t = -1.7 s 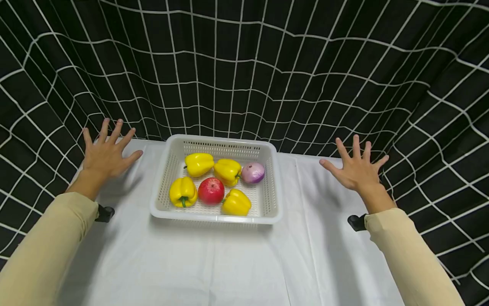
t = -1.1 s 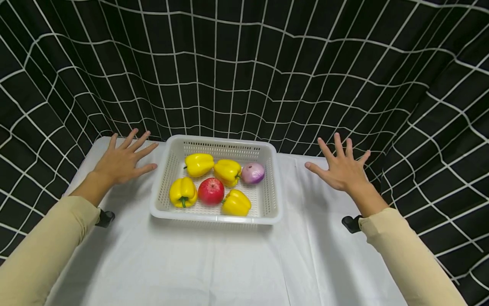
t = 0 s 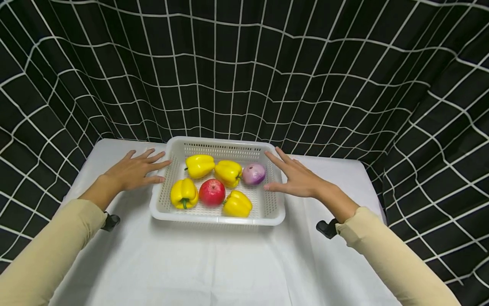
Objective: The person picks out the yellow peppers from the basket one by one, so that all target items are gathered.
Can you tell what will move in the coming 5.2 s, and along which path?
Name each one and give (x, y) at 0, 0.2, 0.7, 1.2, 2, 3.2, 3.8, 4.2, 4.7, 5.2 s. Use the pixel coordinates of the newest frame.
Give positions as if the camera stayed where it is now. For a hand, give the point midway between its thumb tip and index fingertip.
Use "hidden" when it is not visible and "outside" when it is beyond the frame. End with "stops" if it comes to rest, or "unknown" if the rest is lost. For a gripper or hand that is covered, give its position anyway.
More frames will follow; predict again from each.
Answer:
yellow bell pepper: (238, 204) (238, 204) (238, 204) (238, 204) (238, 204) (238, 204) (238, 204) (238, 204) (240, 201) (248, 181)
right hand: (274, 168) (268, 171) (259, 182) (254, 188) (245, 193) (241, 194) (241, 197) (241, 197) (244, 193) (253, 176)

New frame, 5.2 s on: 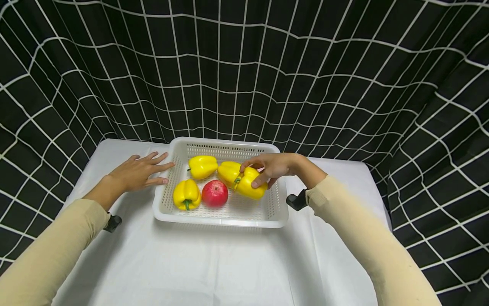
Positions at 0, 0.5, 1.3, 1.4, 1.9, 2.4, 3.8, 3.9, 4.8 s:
yellow bell pepper: (251, 183) (264, 160) (304, 148) (308, 150) (318, 162) (321, 181) (323, 184) stops
right hand: (256, 178) (269, 157) (307, 144) (310, 145) (320, 157) (322, 172) (330, 170) (331, 171) (309, 147)

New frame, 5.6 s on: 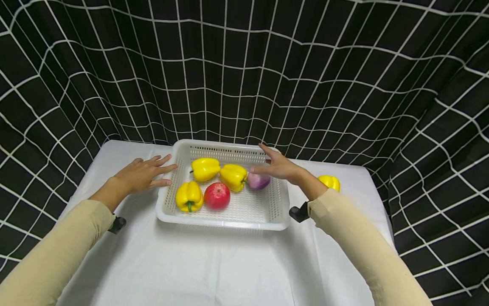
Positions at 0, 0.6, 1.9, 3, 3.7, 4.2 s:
yellow bell pepper: (234, 177) (234, 177) (230, 177) (255, 180) (292, 166) (302, 175)
right hand: (265, 156) (247, 166) (243, 171) (267, 175) (301, 162) (309, 170)

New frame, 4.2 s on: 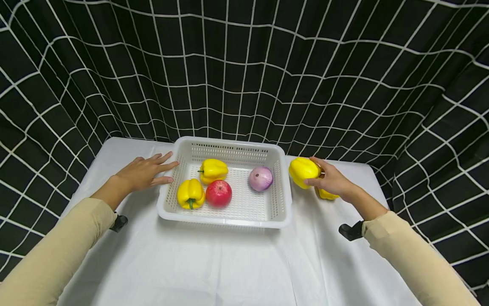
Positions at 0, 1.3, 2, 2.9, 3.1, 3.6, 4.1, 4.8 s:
yellow bell pepper: (304, 173) (302, 188) stops
right hand: (312, 168) (306, 167) (264, 157) (229, 163) (226, 162) (225, 165) (230, 163) (232, 163)

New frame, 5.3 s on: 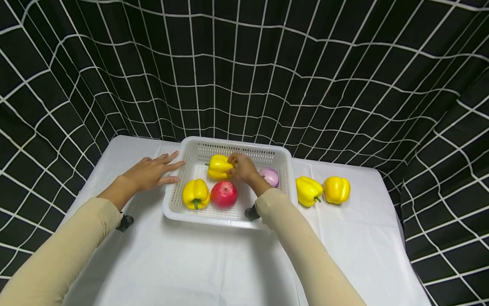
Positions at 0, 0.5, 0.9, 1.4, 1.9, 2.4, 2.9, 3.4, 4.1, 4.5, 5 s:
yellow bell pepper: (221, 167) (221, 167) (226, 161) (255, 161) (306, 168) (341, 192) (341, 206) (340, 214) (338, 218) (338, 223) (338, 223)
right hand: (240, 166) (241, 165) (246, 159) (272, 159) (319, 166) (351, 188) (351, 201) (351, 208) (348, 207) (345, 185) (305, 164)

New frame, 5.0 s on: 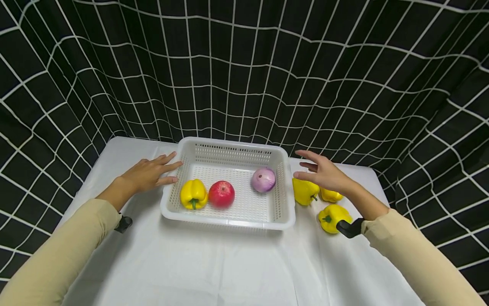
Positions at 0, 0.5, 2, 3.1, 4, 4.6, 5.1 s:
yellow bell pepper: (194, 194) (194, 194) (194, 194) (193, 195) (197, 196) (226, 193) (270, 193)
right hand: (301, 163) (257, 165) (211, 181) (208, 187) (212, 187) (240, 186) (280, 185)

